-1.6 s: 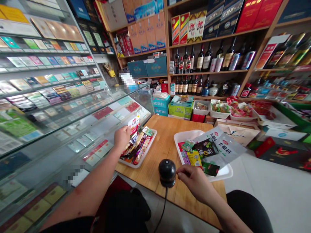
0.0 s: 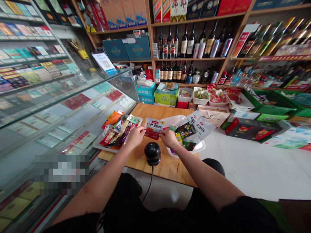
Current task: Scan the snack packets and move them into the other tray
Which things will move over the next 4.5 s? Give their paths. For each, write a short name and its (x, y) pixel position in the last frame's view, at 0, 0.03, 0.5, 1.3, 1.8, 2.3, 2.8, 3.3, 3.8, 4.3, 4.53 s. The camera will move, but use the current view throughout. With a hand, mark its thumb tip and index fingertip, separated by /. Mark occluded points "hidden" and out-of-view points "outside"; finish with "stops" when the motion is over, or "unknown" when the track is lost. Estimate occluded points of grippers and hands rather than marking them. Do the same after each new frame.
red and white snack packet: (154, 129) (154, 129) (152, 131) (169, 124) (189, 128) (198, 126) (182, 126) stops
left hand: (146, 131)/(145, 135) (146, 131)/(145, 135) (145, 133)/(145, 136) (163, 122)/(163, 123) (186, 123)/(184, 124) (198, 122)/(197, 122) (180, 119)/(179, 115) (147, 148)/(142, 142) (153, 156)/(145, 145) (128, 150)/(126, 147) (118, 147)/(113, 144)
right hand: (160, 135)/(160, 138) (160, 135)/(160, 138) (158, 137)/(158, 140) (177, 130)/(176, 134) (196, 132)/(196, 138) (206, 133)/(205, 138) (197, 131)/(196, 129) (191, 160)/(190, 156) (163, 162)/(161, 150) (160, 161)/(160, 151) (160, 160)/(160, 152)

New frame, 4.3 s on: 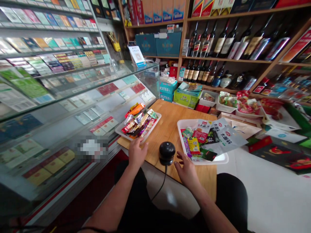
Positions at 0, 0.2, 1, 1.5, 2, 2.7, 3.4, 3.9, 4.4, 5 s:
black plum candy pouch: hidden hidden (132, 126) (151, 136) (165, 135) (158, 128) (171, 127) (169, 127) (161, 126) (166, 127)
left hand: (147, 143)/(145, 139) (138, 138)/(133, 133) (121, 124)/(120, 123) (140, 127)/(138, 126) (161, 143)/(159, 141) (165, 139)/(165, 134) (163, 138)/(159, 133) (173, 145)/(168, 132) (164, 135)/(163, 128) (160, 130)/(159, 132)
right hand: (176, 162)/(177, 152) (177, 162)/(177, 153) (174, 157)/(172, 150) (166, 145)/(165, 138) (173, 141)/(173, 143) (166, 146)/(162, 145) (179, 138)/(179, 141) (176, 141)/(174, 141) (175, 135)/(173, 129) (174, 134)/(173, 137)

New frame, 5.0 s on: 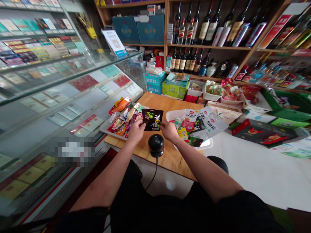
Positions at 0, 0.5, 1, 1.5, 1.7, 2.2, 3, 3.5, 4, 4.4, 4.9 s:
black plum candy pouch: (153, 120) (153, 121) (153, 123) (153, 123) (156, 120) (182, 119) (198, 137) (191, 137) stops
purple candy stick: (131, 122) (131, 122) (131, 122) (131, 122) (131, 122) (131, 122) (131, 122) (131, 122) (130, 122) (120, 121) (139, 122)
left hand: (146, 124)/(146, 126) (147, 125)/(147, 125) (149, 127)/(149, 128) (149, 126)/(149, 126) (151, 122)/(151, 122) (174, 117)/(175, 115) (192, 132)/(192, 128) (149, 139)/(149, 138) (130, 128)/(127, 128) (118, 123)/(119, 125) (129, 125)/(134, 127)
right hand: (161, 126)/(160, 129) (163, 127)/(161, 129) (163, 128)/(163, 131) (164, 128)/(163, 130) (165, 127)/(165, 129) (184, 127)/(186, 132) (211, 142)/(212, 143) (193, 150)/(193, 151) (169, 155)/(170, 158) (150, 135)/(152, 137) (143, 117)/(147, 118)

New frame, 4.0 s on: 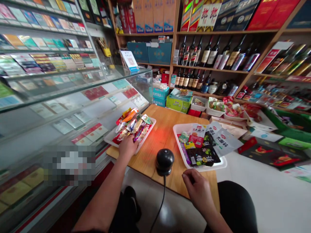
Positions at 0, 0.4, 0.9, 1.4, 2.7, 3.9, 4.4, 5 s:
purple candy stick: (138, 133) (128, 132) (150, 134) (165, 138) (172, 143) (184, 157) stops
long red snack packet: (143, 133) (143, 133) (143, 133) (143, 133) (143, 133) (143, 133) (141, 135) (136, 132)
left hand: (138, 140)/(135, 139) (127, 134)/(127, 136) (140, 137)/(144, 139) (155, 141)/(156, 142) (165, 141)/(166, 141) (135, 142)/(130, 144) (132, 145)/(129, 148) (127, 143)/(125, 145)
right hand: (184, 175)/(185, 178) (163, 149)/(165, 152) (156, 129)/(158, 130) (175, 135)/(175, 136) (184, 145)/(184, 145) (163, 136)/(163, 135) (145, 127)/(147, 124) (143, 123)/(145, 122)

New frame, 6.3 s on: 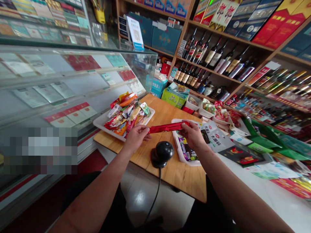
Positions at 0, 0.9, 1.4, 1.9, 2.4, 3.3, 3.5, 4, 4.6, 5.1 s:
long red snack packet: (166, 127) (165, 127) (161, 129) (153, 131) (151, 133) (176, 131) (185, 134) (191, 156) stops
left hand: (150, 129)/(149, 129) (154, 130)/(150, 129) (148, 125)/(143, 123) (138, 127)/(134, 122) (136, 129)/(133, 124) (161, 128)/(160, 123) (163, 128)/(161, 125) (146, 128)/(145, 127) (133, 130)/(130, 127) (134, 127)/(128, 126)
right hand: (182, 123)/(183, 122) (181, 130)/(183, 122) (177, 131)/(177, 128) (167, 135)/(167, 131) (164, 137)/(164, 133) (191, 142)/(191, 142) (198, 145)/(199, 147) (195, 151)/(197, 150) (191, 151)/(192, 149) (189, 153)/(188, 153)

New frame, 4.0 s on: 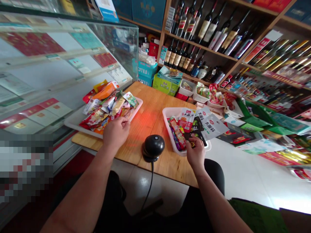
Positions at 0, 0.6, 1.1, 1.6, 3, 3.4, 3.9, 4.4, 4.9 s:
thin red sausage stick: (115, 122) (115, 122) (115, 119) (112, 129) (158, 126) (156, 126) (156, 127) (157, 129) (170, 131)
left hand: (129, 123)/(128, 122) (115, 127)/(111, 124) (116, 123)/(109, 122) (96, 135)/(95, 133) (151, 129)/(146, 125) (150, 129)/(145, 127) (150, 130)/(145, 129) (151, 130)/(146, 129) (167, 123)/(162, 122)
right hand: (188, 142)/(189, 140) (184, 142)/(185, 140) (181, 144)/(180, 145) (188, 156)/(187, 157) (179, 128)/(177, 127) (176, 127)/(174, 126) (175, 128)/(173, 127) (176, 129)/(173, 128) (187, 139)/(186, 136)

